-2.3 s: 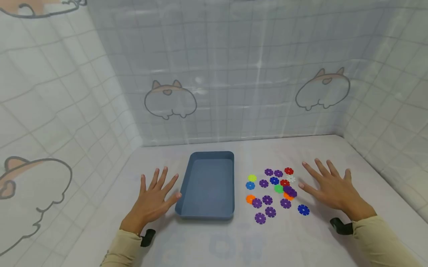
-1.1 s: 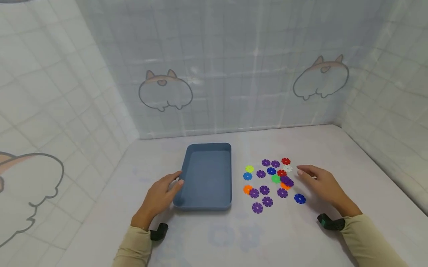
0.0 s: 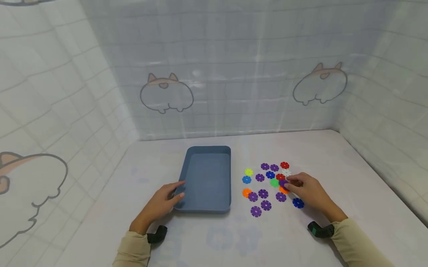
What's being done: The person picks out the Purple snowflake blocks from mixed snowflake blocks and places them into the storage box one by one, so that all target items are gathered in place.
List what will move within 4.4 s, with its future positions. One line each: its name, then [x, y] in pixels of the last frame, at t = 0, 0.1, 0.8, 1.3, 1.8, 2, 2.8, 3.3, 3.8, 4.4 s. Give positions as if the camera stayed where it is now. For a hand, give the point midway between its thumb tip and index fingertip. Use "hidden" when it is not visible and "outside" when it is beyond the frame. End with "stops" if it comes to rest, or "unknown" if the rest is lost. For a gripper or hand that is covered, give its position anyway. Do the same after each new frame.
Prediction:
purple snowflake block: [283, 183] [283, 184] [285, 184] [287, 181] [287, 182] [287, 180] [269, 174] [262, 173] [249, 171] [232, 169]
right hand: [281, 185] [280, 185] [279, 185] [282, 183] [284, 181] [284, 178] [264, 171] [259, 171] [245, 170] [227, 168]

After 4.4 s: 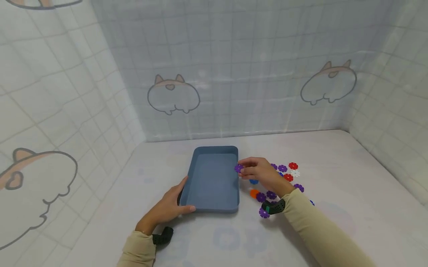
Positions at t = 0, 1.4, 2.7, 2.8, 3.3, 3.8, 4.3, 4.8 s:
purple snowflake block: [239, 169] [212, 178] [205, 189] [205, 189] [201, 190] stops
right hand: [234, 168] [207, 178] [199, 190] [199, 190] [197, 191] stops

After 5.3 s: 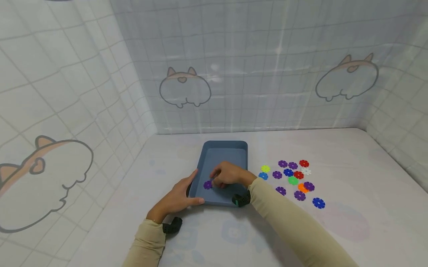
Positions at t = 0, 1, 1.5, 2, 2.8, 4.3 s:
right hand: [206, 183] [249, 172] [266, 177] [270, 193] [267, 207] [266, 202]

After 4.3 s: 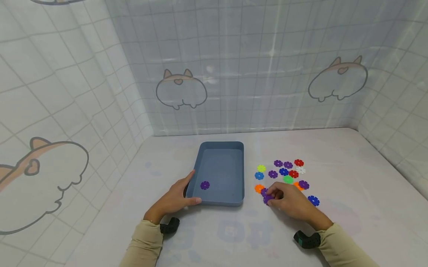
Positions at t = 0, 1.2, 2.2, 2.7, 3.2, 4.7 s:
purple snowflake block: [267, 200] [268, 190] [257, 176] [245, 173] [240, 168] [223, 167]
right hand: [262, 200] [265, 188] [251, 177] [239, 173] [235, 167] [217, 167]

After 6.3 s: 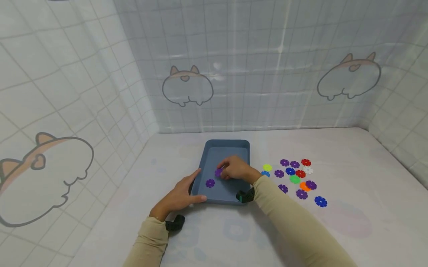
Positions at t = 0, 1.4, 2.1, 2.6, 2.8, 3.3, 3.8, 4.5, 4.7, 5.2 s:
purple snowflake block: [219, 173] [214, 174] [212, 175] stops
right hand: [213, 174] [210, 174] [209, 174] [207, 175] [207, 175] [207, 175] [207, 175] [208, 172] [210, 170] [231, 166]

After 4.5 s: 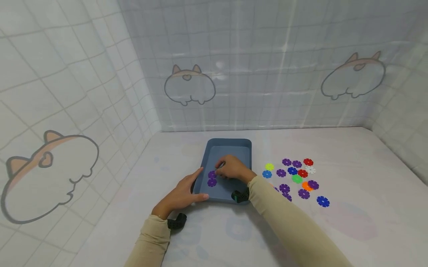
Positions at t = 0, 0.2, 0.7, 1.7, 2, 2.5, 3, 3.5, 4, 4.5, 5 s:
purple snowflake block: [288, 197] [288, 197] [288, 197] [288, 197] [288, 197] [288, 197] [286, 198] [285, 198] [285, 198] [286, 193] [287, 185]
right hand: [209, 171] [212, 169] [233, 165] [269, 176] [278, 181] [282, 191] [281, 199] [280, 199] [280, 200] [282, 194] [284, 187]

